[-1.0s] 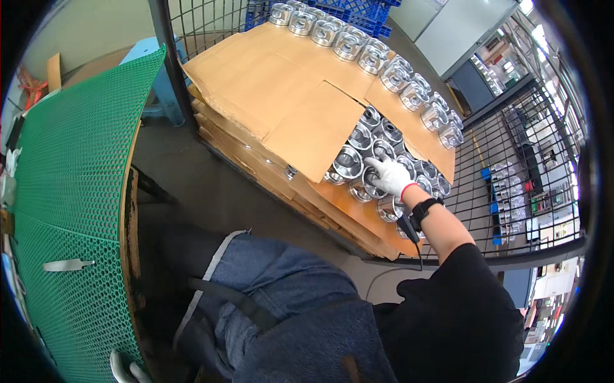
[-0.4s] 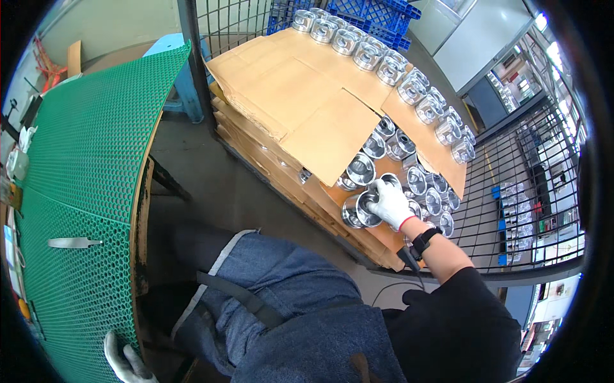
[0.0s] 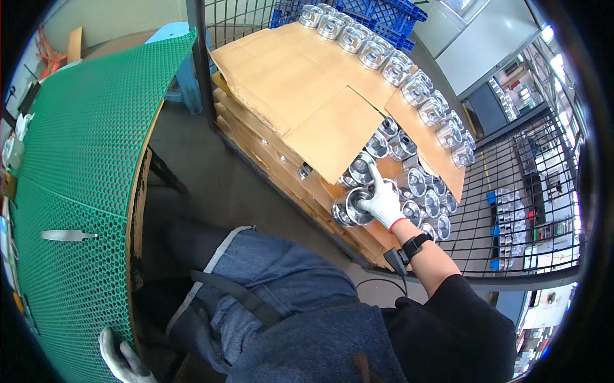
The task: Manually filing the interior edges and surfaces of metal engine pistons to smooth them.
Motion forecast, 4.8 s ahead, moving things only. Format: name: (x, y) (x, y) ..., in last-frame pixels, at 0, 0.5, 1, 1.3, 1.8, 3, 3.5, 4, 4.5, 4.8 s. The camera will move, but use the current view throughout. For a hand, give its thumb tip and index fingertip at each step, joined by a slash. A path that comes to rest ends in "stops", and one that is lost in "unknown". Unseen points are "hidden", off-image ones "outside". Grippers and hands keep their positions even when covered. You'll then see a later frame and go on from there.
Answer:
shiny metal piston: (353, 208) (354, 211) (361, 215) (107, 302) (88, 316) (96, 330) (88, 327) (83, 312) (134, 360) (134, 366)
shiny metal piston: (360, 169) (355, 188) (319, 165) (53, 288) (70, 335) (62, 348) stops
shiny metal piston: (387, 190) hidden hidden hidden (43, 299) (50, 314) stops
flat metal file: (68, 236) (68, 236) (68, 236) (68, 236) (68, 236) (68, 236) (68, 236) (68, 236) (131, 262) (101, 324)
left hand: (121, 342)/(107, 332) (130, 343)/(115, 334) (126, 369)/(106, 364) outside outside/(106, 380) (129, 380)/(114, 377) (108, 352)/(83, 353) (77, 335)/(70, 331) (110, 363)/(102, 347) (105, 364)/(102, 347)
right hand: (363, 203)/(371, 167) (363, 200)/(360, 180) (368, 208)/(348, 152) (87, 279)/(53, 269) (73, 303)/(60, 312) (101, 226)/(81, 223) (99, 228)/(81, 225) (90, 214)/(69, 206) (174, 249)/(140, 249) (150, 316)/(120, 312)

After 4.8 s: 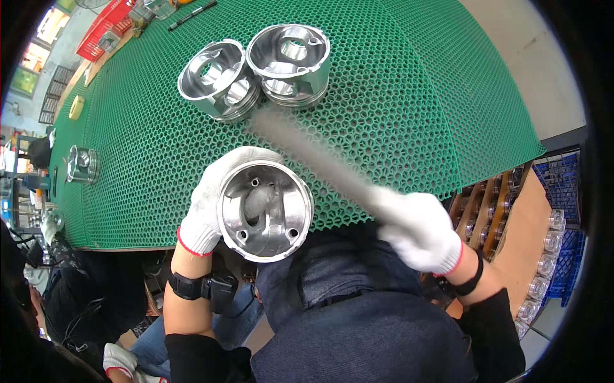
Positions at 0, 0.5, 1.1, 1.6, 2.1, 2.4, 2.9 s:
shiny metal piston: (265, 211) (264, 214) (268, 216) (229, 190) (270, 194) (265, 194) (259, 221)
flat metal file: (326, 165) (250, 155) (344, 249) (389, 111) (360, 140) (310, 205) (234, 175)
left hand: (264, 183)/(276, 163) (267, 186)/(272, 164) (267, 189)/(281, 167) (230, 191)/(180, 160) (239, 211)/(210, 170) (265, 188)/(261, 145) (265, 187)/(272, 169)
right hand: (381, 240)/(368, 200) (345, 207)/(311, 164) (383, 257)/(352, 236) (419, 171)/(405, 130) (401, 206)/(390, 160) (376, 238)/(356, 202) (345, 224)/(311, 185)

